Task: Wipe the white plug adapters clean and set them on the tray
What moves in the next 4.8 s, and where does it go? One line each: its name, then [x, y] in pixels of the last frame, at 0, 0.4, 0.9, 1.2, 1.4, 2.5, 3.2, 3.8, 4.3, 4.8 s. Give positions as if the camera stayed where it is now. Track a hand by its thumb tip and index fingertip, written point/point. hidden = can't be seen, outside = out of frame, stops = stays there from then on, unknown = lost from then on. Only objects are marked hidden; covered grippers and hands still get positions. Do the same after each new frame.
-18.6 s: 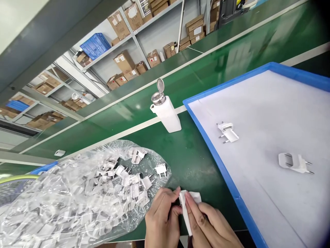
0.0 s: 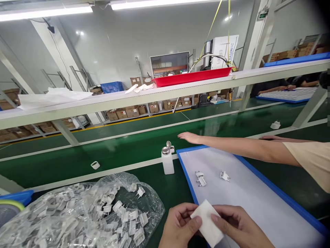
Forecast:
white dispenser bottle with metal flip cap: [168, 161] [168, 161] [168, 161] [168, 161] [168, 161] [167, 172] [172, 176] stops
folded white wiping cloth: [207, 222] [199, 212] [198, 220] [198, 218] [204, 205] [198, 177] [191, 183] [189, 184] stops
left hand: [200, 219]/[200, 212] [196, 221]/[202, 227] [176, 202]/[184, 200] [194, 212]/[188, 200] [173, 184]/[161, 175] [171, 181]/[169, 166] [161, 185]/[168, 169] [157, 182]/[165, 165] stops
right hand: [210, 216]/[199, 210] [214, 201]/[199, 206] [204, 215]/[196, 208] [203, 214]/[194, 209] [202, 201]/[199, 202] [194, 175]/[196, 172] [191, 173]/[190, 173] [192, 172]/[190, 173] [193, 171]/[189, 170] [194, 170]/[189, 170]

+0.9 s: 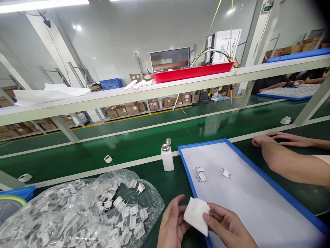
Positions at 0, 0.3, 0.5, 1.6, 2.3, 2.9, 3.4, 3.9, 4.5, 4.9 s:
white dispenser bottle with metal flip cap: [168, 158] [168, 158] [168, 158] [167, 168] [171, 172] stops
folded white wiping cloth: [197, 215] [198, 213] [203, 201] [197, 174] [191, 179] [188, 180] [187, 181] [187, 181] [188, 181] [191, 178]
left hand: [175, 198]/[183, 196] [193, 208]/[187, 196] [173, 180]/[161, 172] [171, 177]/[169, 163] [161, 182]/[168, 166] [157, 178]/[165, 162] [157, 176]/[166, 162] [157, 176]/[167, 161] [159, 176]/[168, 160] [161, 180]/[167, 164]
right hand: [204, 211]/[195, 204] [202, 209]/[193, 205] [202, 197]/[198, 197] [194, 171]/[196, 169] [191, 170]/[189, 169] [192, 169]/[190, 169] [192, 167]/[189, 167] [193, 167]/[189, 167] [194, 166]/[190, 167] [191, 174]/[191, 170]

